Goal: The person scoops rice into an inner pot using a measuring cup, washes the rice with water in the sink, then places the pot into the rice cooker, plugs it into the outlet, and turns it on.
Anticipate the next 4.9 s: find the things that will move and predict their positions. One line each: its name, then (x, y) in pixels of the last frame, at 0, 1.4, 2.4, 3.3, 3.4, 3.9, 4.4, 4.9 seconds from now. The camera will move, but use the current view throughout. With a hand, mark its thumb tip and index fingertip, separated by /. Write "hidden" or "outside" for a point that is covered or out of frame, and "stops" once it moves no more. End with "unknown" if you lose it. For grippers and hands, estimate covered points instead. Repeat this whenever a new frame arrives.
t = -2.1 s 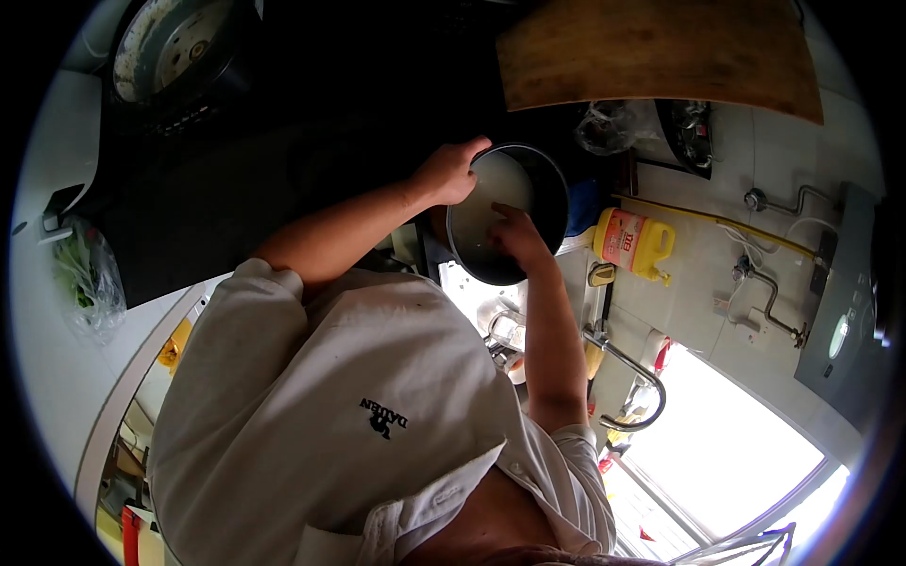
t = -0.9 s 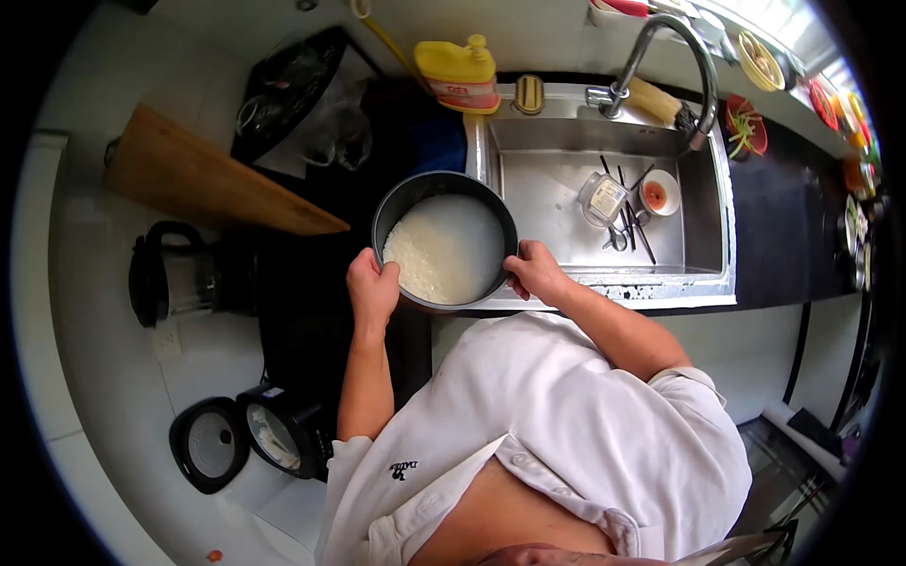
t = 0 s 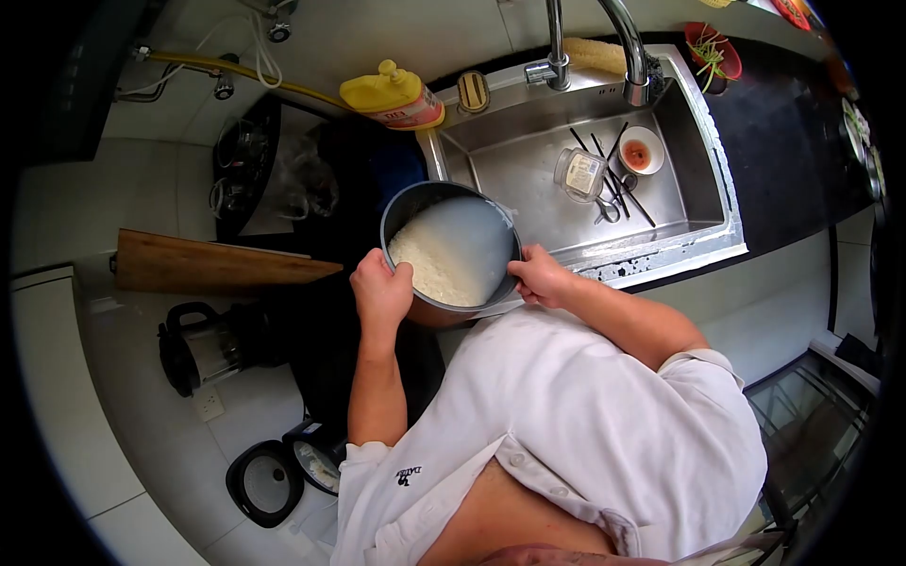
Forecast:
rice cooker inner pot: (450, 249) (407, 266) (376, 302) (369, 304) (373, 300) (369, 307) stops
left hand: (399, 265)/(390, 273) (376, 306)/(370, 319) (361, 342)/(360, 354) (368, 338)/(369, 346) stops
right hand: (508, 267)/(511, 268) (462, 264)/(470, 266) (422, 291)/(429, 291) (387, 292)/(396, 272) (381, 303)/(376, 279) (411, 314)/(402, 301) (411, 288)/(398, 275) (412, 293)/(413, 278)

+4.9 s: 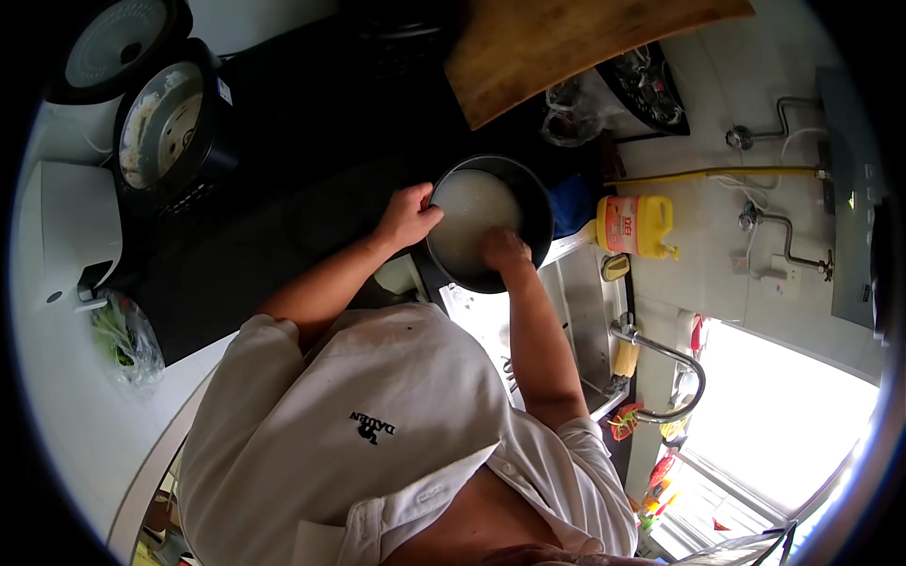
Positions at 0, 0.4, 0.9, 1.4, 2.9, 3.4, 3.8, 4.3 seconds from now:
right hand: (478, 246)/(485, 238) (465, 250)/(456, 232) (462, 265)/(444, 243) (483, 247)/(474, 227) (488, 247)/(484, 228) (456, 246)/(453, 226) (453, 244)/(450, 222) (474, 222)/(471, 201)

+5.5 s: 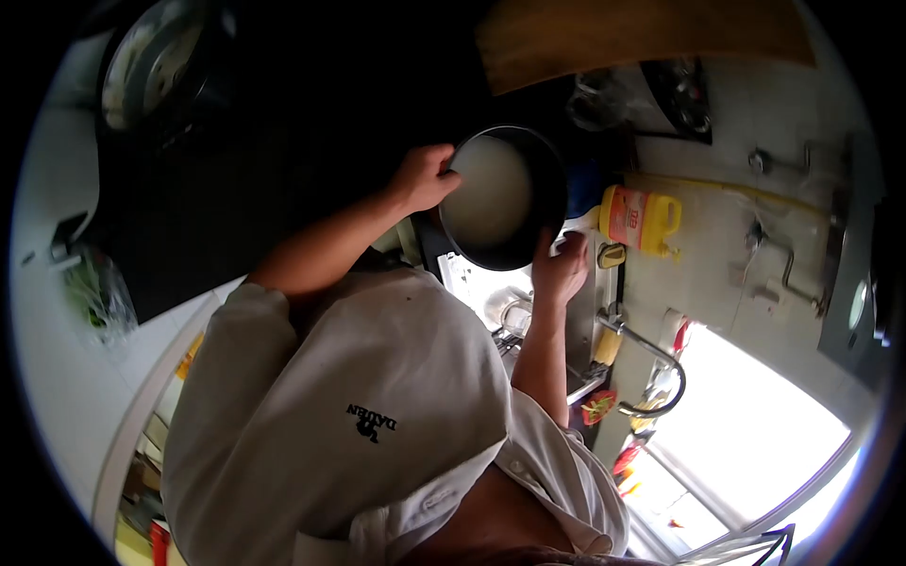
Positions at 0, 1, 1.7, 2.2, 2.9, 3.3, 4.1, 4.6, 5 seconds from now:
rice cooker inner pot: (503, 198) (571, 292) (569, 317) (568, 313) (550, 242) (516, 206) (509, 200) stops
left hand: (459, 177)/(450, 172) (575, 270)/(573, 269) (593, 322)/(593, 321) (588, 318)/(586, 316) (494, 211)/(481, 209) (454, 174)/(440, 177) (446, 170)/(435, 173) (450, 174)/(436, 174) (453, 174)/(438, 173)
right hand: (547, 229)/(561, 235) (535, 326)/(528, 327) (523, 334)/(518, 336) (525, 333)/(520, 334) (553, 300)/(547, 303) (526, 266)/(521, 274) (520, 259)/(516, 264) (542, 254)/(557, 261) (478, 214)/(477, 194)

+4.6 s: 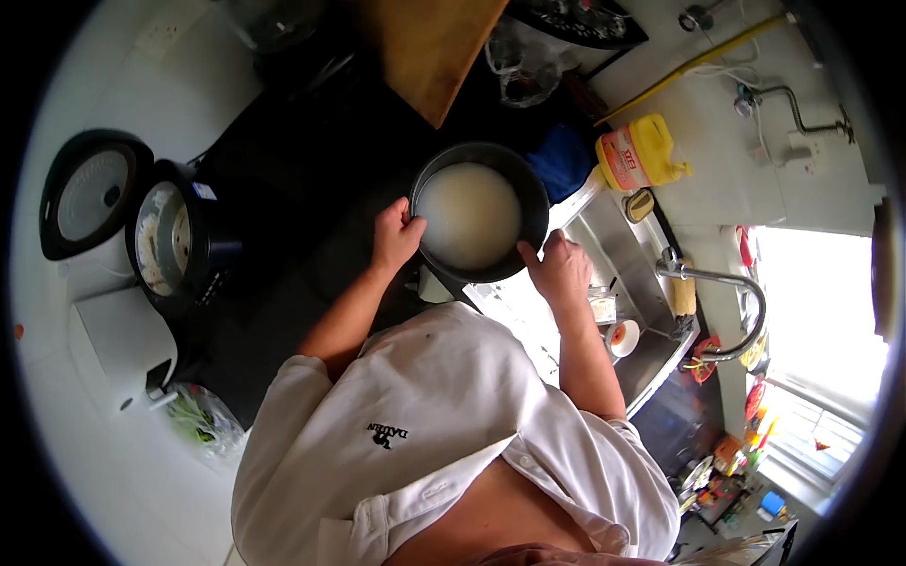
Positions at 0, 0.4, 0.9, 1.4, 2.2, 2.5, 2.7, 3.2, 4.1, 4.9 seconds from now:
right hand: (529, 247)/(550, 245) (478, 236)/(472, 218) (472, 254)/(470, 235) (453, 254)/(440, 237) (477, 254)/(450, 234) (490, 238)/(480, 229) (488, 236)/(482, 222) (483, 241)/(473, 231) (490, 240)/(480, 222) (494, 231)/(485, 212)

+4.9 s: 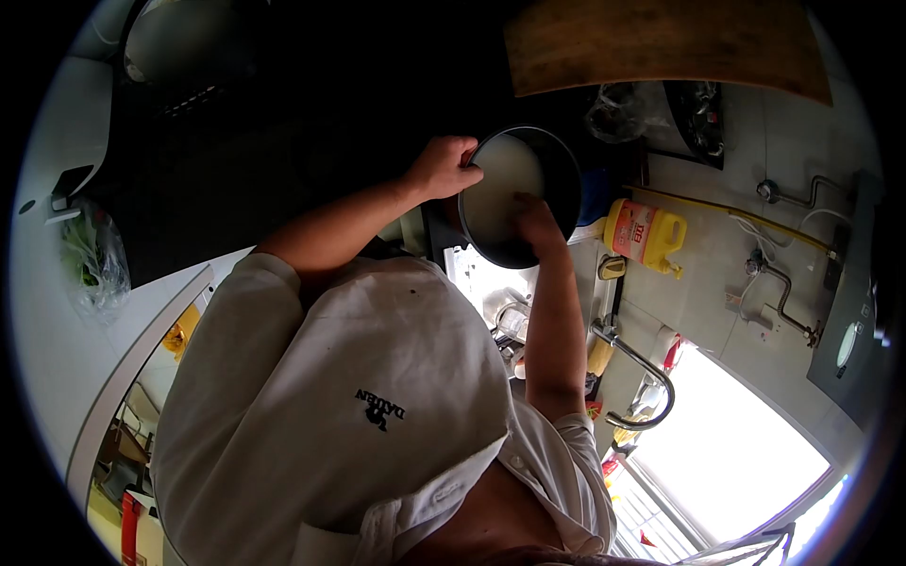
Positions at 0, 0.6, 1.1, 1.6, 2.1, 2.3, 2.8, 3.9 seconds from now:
rice cooker inner pot: (518, 197) (517, 196) (512, 194) (361, 92) (127, 2) (133, 3) outside outside
left hand: (477, 173)/(468, 165) (478, 174)/(470, 167) (473, 164)/(466, 158) (215, 71)/(182, 108) unknown
right hand: (511, 218)/(510, 196) (521, 206)/(525, 184) (559, 229)/(564, 238) (529, 124)/(549, 140) outside outside outside outside

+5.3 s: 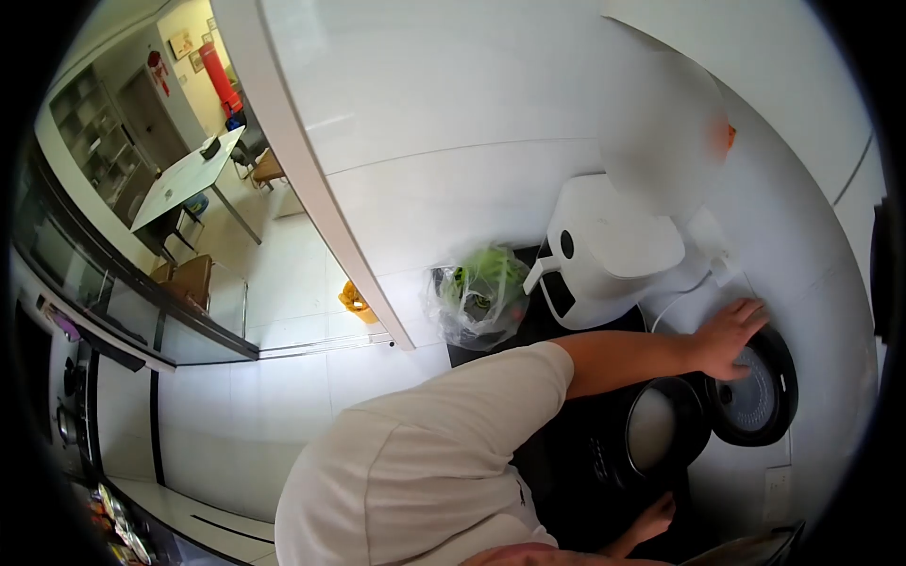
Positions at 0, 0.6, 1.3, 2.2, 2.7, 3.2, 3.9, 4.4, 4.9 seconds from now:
black rice cooker lid: (752, 385) (695, 427) (665, 421) stops
black power plug with cord: hidden hidden hidden (689, 504) (749, 497) (767, 490) (770, 484) stops
left hand: (744, 372)/(765, 315) (668, 461)/(690, 434) unknown
right hand: (671, 493)/(670, 497) (602, 550)/(600, 554) (655, 509)/(646, 522) (688, 503)/(692, 512) (747, 492)/(749, 498) (765, 485)/(763, 490) (769, 478)/(762, 487) (653, 511)/(661, 515) (566, 500)/(582, 499)

